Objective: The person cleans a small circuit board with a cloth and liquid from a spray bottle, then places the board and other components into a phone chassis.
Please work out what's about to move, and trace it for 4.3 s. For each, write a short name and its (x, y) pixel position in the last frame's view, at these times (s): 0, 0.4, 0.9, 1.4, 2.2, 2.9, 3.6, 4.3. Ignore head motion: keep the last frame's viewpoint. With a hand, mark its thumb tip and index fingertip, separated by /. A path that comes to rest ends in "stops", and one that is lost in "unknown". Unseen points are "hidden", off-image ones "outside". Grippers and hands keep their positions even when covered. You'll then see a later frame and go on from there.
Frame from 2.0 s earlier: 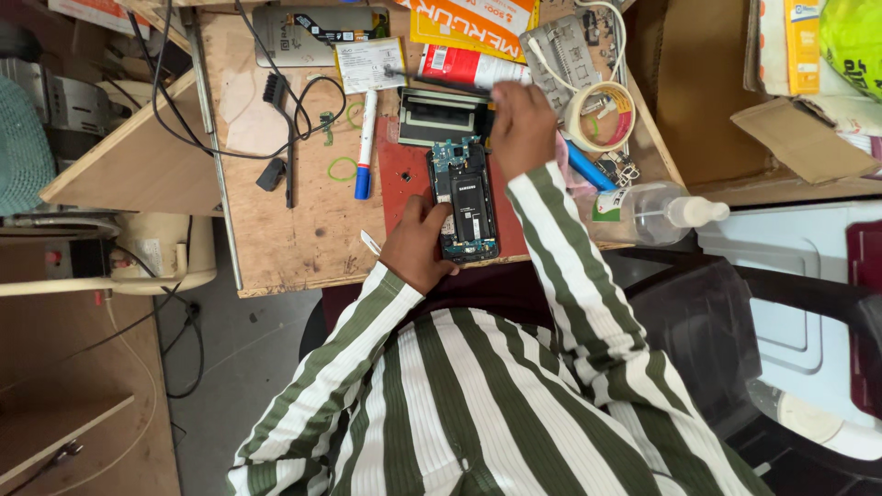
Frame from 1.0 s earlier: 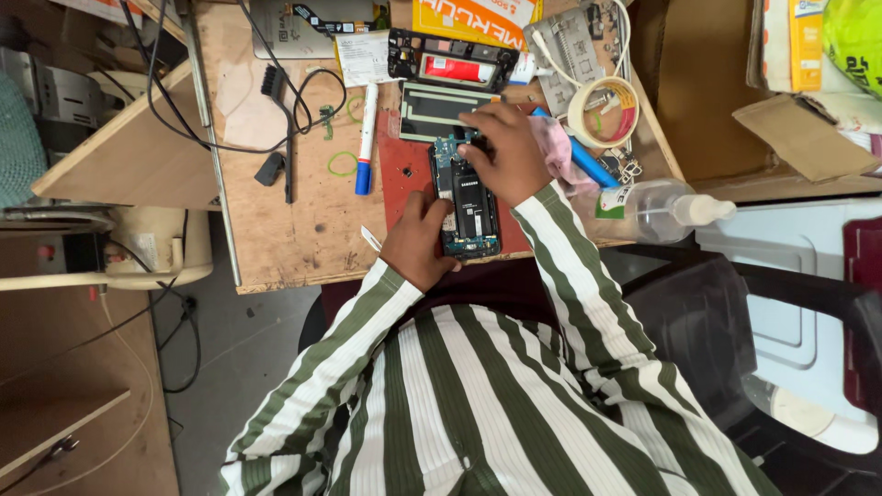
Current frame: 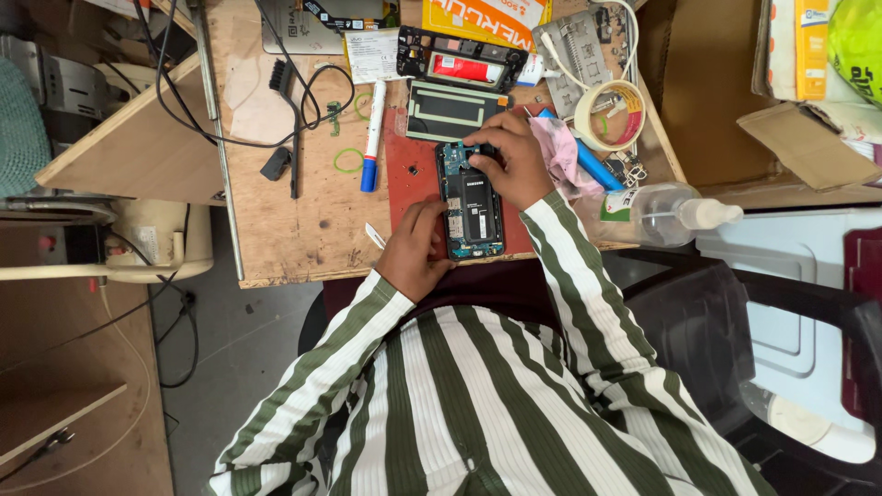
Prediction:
left hand: (448, 268)/(444, 206) (449, 268)/(445, 208) (450, 270)/(447, 215) (450, 271)/(452, 213) (453, 268)/(455, 218) (439, 258)/(454, 215) (449, 267)/(454, 217) (463, 251)/(451, 219)
right hand: (472, 162)/(469, 142) (473, 161)/(471, 142) (477, 167)/(467, 145) (482, 168)/(464, 149) (485, 169)/(463, 151) (500, 166)/(480, 145) (498, 245)/(482, 152) (492, 248)/(477, 156)

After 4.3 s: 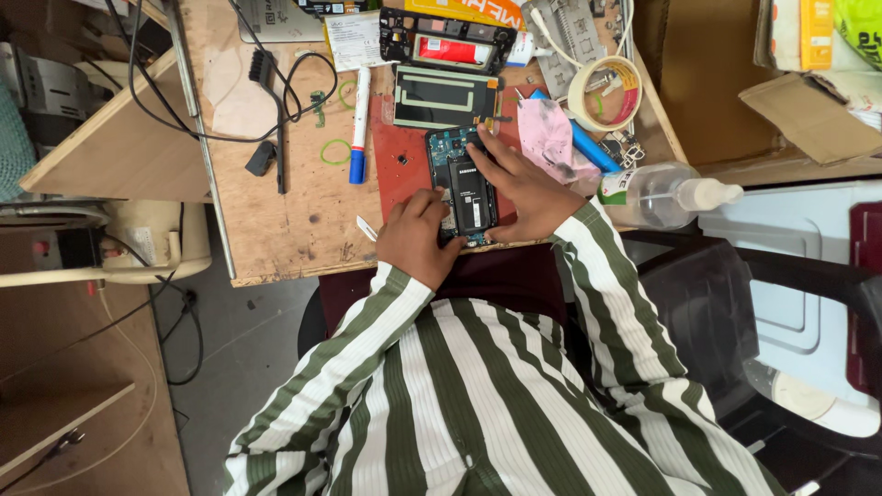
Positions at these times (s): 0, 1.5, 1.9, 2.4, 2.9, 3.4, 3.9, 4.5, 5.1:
black phone mid-frame with rectangular cutout: (446, 43) (446, 43) (446, 43) (446, 43) (446, 43) (446, 43) (446, 43) (451, 38) (499, 1)
left hand: (459, 244)/(446, 211) (441, 248)/(450, 213) (446, 253)/(444, 220) (449, 244)/(451, 173) (456, 249)/(444, 173) (447, 215)/(444, 174) (457, 241)/(447, 172) (473, 235)/(458, 170) (473, 226)/(456, 169)
right hand: (489, 240)/(471, 146) (482, 246)/(466, 149) (481, 246)/(466, 151) (482, 246)/(467, 151) (506, 241)/(467, 158) (505, 240)/(467, 159) (494, 207)/(472, 144) (501, 56)/(514, 14) (530, 56)/(529, 50)

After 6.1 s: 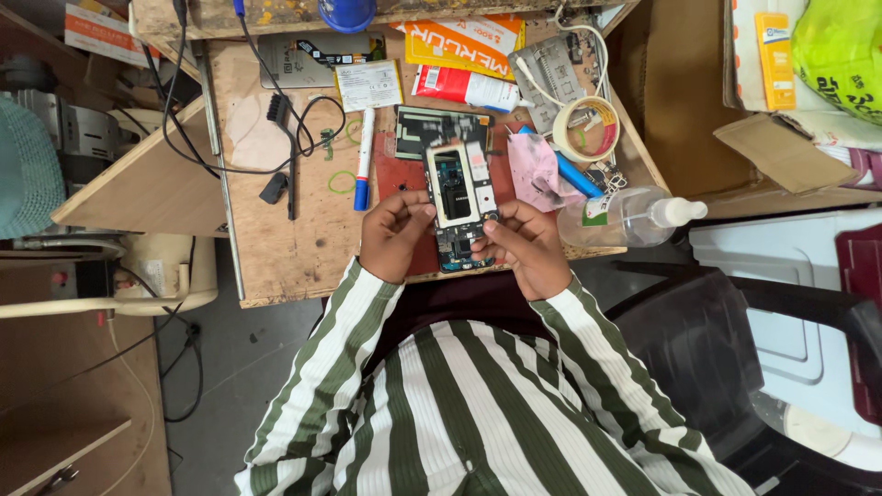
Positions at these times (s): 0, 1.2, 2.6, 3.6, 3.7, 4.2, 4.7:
black phone mid-frame with rectangular cutout: (459, 186) (448, 175) (336, 209) (329, 216) stops
black phone chassis with battery: (464, 225) (464, 225) (464, 225) (453, 218) (453, 219) (455, 221) (447, 211)
teal phone circuit board: (446, 190) (446, 190) (446, 190) (430, 197) (431, 198) (440, 198) (437, 231)
left hand: (428, 210)/(434, 198) (399, 213)/(400, 200) (316, 225)/(304, 207) (456, 298)/(454, 287) (456, 297)/(454, 286) (461, 283)/(454, 270) (454, 250)/(446, 233)
right hand: (493, 225)/(490, 222) (532, 129)/(536, 114) (481, 184)/(482, 177) (451, 194)/(449, 174) (451, 193)/(451, 171) (464, 184)/(465, 162) (463, 218)/(455, 185)

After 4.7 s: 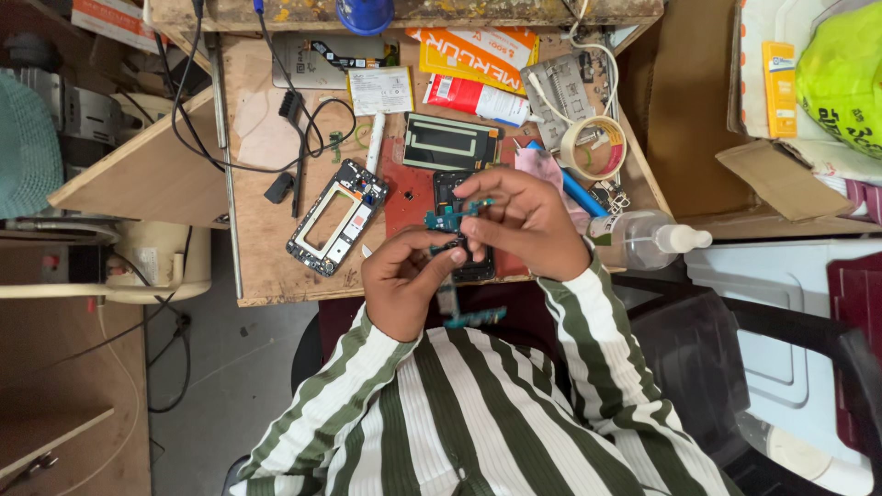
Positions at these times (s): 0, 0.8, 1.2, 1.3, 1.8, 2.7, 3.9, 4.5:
teal phone circuit board: (446, 242) (433, 240) (436, 240) (437, 237) (441, 237) (444, 230) stops
left hand: (459, 258)/(452, 241) (445, 251)/(440, 236) (449, 252)/(445, 237) (448, 251)/(444, 232) (443, 249)/(413, 205) (436, 243)/(430, 223) (443, 238)/(437, 219) (431, 232)/(430, 225)
right hand: (471, 227)/(464, 193) (459, 238)/(458, 225) (462, 233)/(463, 225) (477, 222)/(480, 217) (458, 223)/(465, 220) (456, 226)/(461, 222) (462, 246)/(452, 226) (467, 256)/(451, 235)

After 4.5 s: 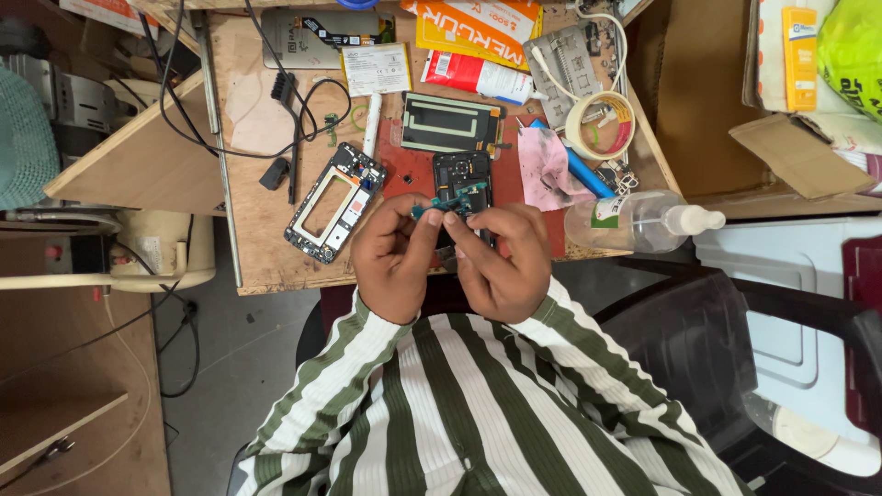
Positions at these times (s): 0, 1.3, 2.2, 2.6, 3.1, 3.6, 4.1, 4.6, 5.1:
teal phone circuit board: (448, 211) (467, 206) (472, 203) (478, 205) (485, 209) (482, 208) (486, 204) (466, 215) (320, 208)
left hand: (433, 219)/(432, 211) (461, 212)/(461, 198) (467, 206)/(464, 198) (469, 215)/(472, 201) (474, 224)/(478, 201) (467, 230)/(467, 201) (474, 220)/(480, 191) (460, 207)/(457, 197) (292, 174)/(292, 170)
right hand: (471, 243)/(454, 221) (476, 206)/(474, 200) (481, 209)/(482, 201) (484, 207)/(490, 206) (490, 211)/(490, 203) (486, 212)/(485, 204) (494, 206)/(491, 196) (491, 211)/(479, 196) (484, 182)/(479, 169)

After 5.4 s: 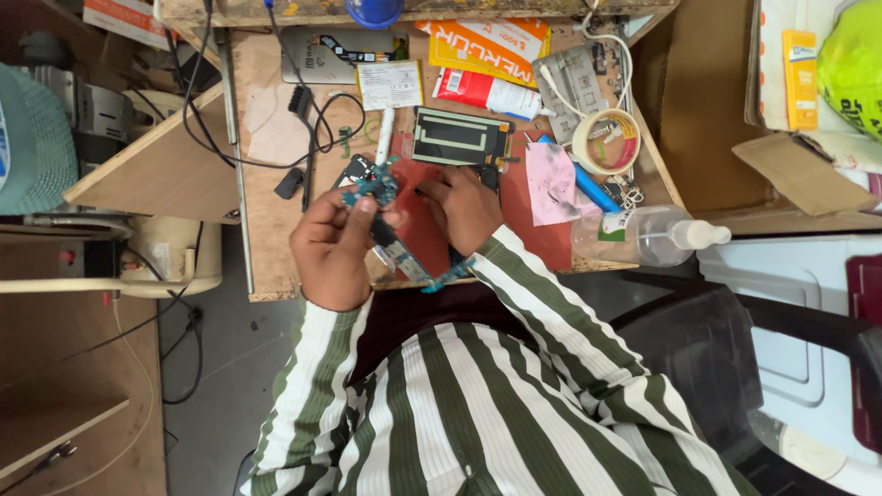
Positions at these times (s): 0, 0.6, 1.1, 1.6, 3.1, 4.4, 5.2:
teal phone circuit board: (384, 227) (379, 233) (388, 231) (388, 228) (433, 190) (444, 212) (453, 221)
small black camera module: (419, 192) (419, 192) (421, 202) (456, 193) (542, 194) (519, 187) (507, 192)
left hand: (367, 204)/(369, 193) (359, 210)/(365, 196) (364, 207)/(381, 198) (359, 201)/(379, 190) (413, 187)/(443, 169) (426, 204)/(457, 187) (440, 212)/(471, 194)
right hand: (427, 201)/(422, 187) (435, 201)/(428, 190) (423, 204)/(427, 197) (456, 187)/(466, 185) (527, 191)/(530, 192) (520, 192)/(526, 174) (511, 200)/(520, 179)

